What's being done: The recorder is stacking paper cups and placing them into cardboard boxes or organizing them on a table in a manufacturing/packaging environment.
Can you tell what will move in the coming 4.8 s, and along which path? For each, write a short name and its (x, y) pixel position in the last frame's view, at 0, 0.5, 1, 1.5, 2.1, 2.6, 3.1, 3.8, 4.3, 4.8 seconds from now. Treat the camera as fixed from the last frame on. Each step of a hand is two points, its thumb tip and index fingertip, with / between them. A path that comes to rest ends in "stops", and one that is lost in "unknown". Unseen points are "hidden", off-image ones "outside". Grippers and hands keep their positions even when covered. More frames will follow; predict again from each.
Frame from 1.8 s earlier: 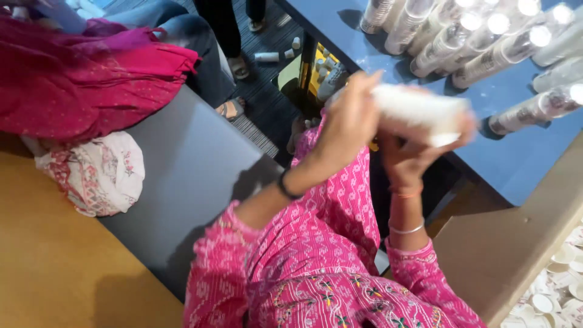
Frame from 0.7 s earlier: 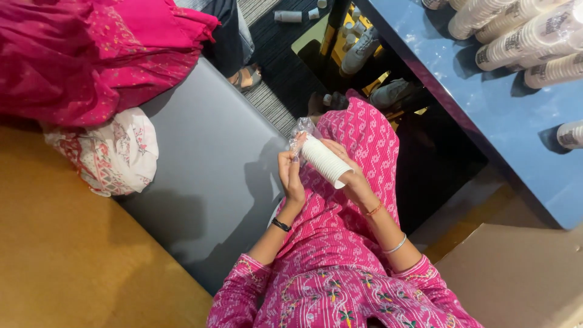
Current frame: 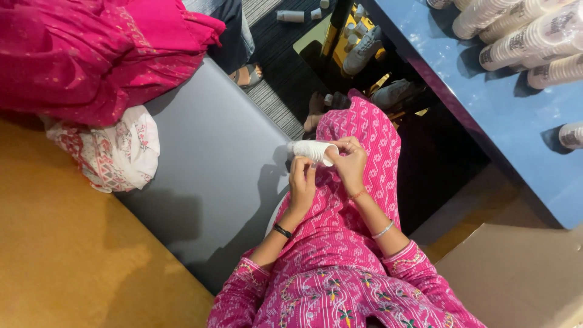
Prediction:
tall white paper cup stack: (314, 152) (314, 145) (319, 152) (319, 158) (327, 184) (344, 180) (437, 134) (555, 86) stops
clear plastic sleeve: (299, 150) (310, 150) (312, 151) (318, 156) (327, 181) (344, 180) (437, 134) (555, 86) stops
left hand: (311, 165)/(310, 165) (302, 152)/(301, 152) (302, 155)/(299, 154) (331, 173)/(307, 140) (338, 169)/(325, 154) (323, 151)/(332, 152) (316, 153)/(330, 157) (300, 155)/(307, 160) (306, 163)/(313, 168) (304, 157)/(309, 162)
right hand: (329, 149)/(329, 141) (323, 138)/(325, 134) (327, 146)/(327, 132) (328, 152)/(327, 137) (349, 160)/(344, 148) (354, 162)/(345, 148) (385, 152)/(422, 137) (519, 103)/outside unknown

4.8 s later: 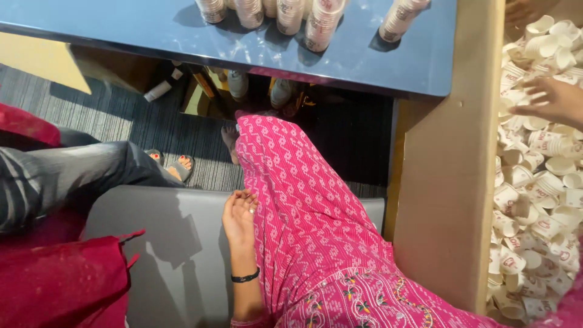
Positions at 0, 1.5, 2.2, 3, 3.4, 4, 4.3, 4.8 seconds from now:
nested white paper cups: hidden hidden (218, 218) (240, 221) (244, 225) (241, 225) (241, 225) (247, 221)
short stack of printed paper cups: hidden hidden (204, 158) (247, 187) (253, 199) (261, 165) (254, 167) (249, 198)
left hand: (232, 196)/(240, 194) (234, 192)/(247, 185) (232, 225)/(203, 213) (262, 215)/(220, 199) (265, 218)/(233, 199) (258, 216)/(234, 216) (252, 216)/(235, 210) (270, 217)/(229, 198)

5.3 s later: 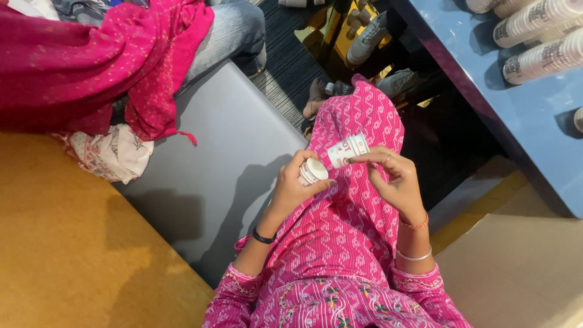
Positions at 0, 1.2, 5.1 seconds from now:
short stack of printed paper cups: (348, 150) (344, 171) hidden
left hand: (332, 183)/(316, 160) (332, 191)/(330, 156) (322, 172)/(321, 157)
right hand: (369, 166)/(359, 157) (344, 186)/(350, 165) unknown

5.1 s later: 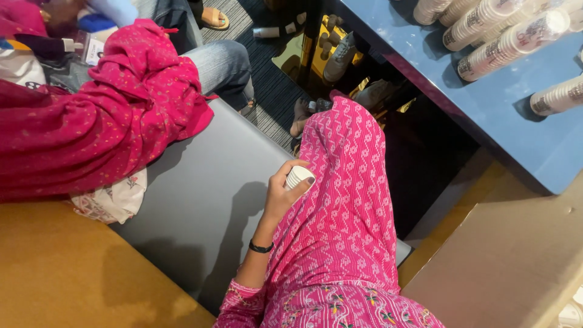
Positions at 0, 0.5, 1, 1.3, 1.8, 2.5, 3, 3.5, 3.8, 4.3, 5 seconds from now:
nested white paper cups: (299, 179) (303, 182) (323, 191) (318, 192) (316, 175) (313, 182) (310, 184) (313, 183) (311, 177) (316, 188) (318, 184)
bunch of printed paper cups: hidden hidden hidden (434, 106) (349, 128) (360, 155) (351, 165) (348, 170) (357, 161) (353, 165) (353, 157)
left hand: (310, 180)/(307, 165) (315, 184)/(312, 168) (334, 201)/(336, 176) (332, 204)/(330, 179) (332, 180)/(320, 151) (326, 188)/(316, 162) (327, 192)/(320, 161) (331, 191)/(325, 157) (325, 187)/(322, 163) (331, 202)/(323, 155) (329, 198)/(325, 165)

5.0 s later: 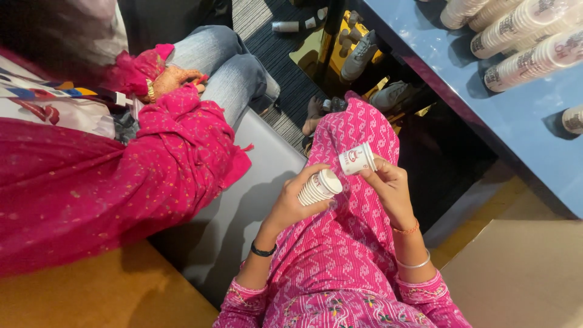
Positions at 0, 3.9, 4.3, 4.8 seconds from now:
nested white paper cups: (319, 188) (331, 203) (337, 216) (287, 194)
long stack of printed paper cups: hidden (570, 204) (415, 159) (355, 141)
left hand: (330, 203)/(327, 168) (342, 207)/(344, 178) (345, 225)/(358, 179) (296, 202)/(297, 157)
right hand: (358, 176)/(355, 170) outside (421, 157)/(412, 130) (355, 162)/(353, 114)

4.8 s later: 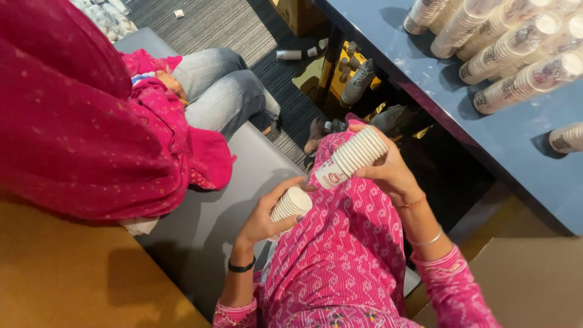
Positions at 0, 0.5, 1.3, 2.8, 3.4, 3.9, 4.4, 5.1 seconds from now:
nested white paper cups: (289, 210) (303, 217) (302, 215) (313, 215) stops
long stack of printed paper cups: (352, 158) (345, 192) (354, 188) (353, 193) (357, 187) (345, 197) (355, 185) (344, 200)
left hand: (297, 218)/(297, 174) (310, 231)/(311, 181) (309, 231)/(313, 194) (321, 239)/(322, 184) (320, 236)/(321, 191) (320, 243)/(323, 184) (317, 232)/(319, 190) (315, 235)/(322, 189)
right hand: (352, 178)/(348, 132) (349, 206)/(344, 178) (353, 201)/(351, 177) (350, 214)/(347, 183) (351, 207)/(352, 174) (344, 217)/(344, 183) (349, 208)/(354, 171) (343, 217)/(340, 188)

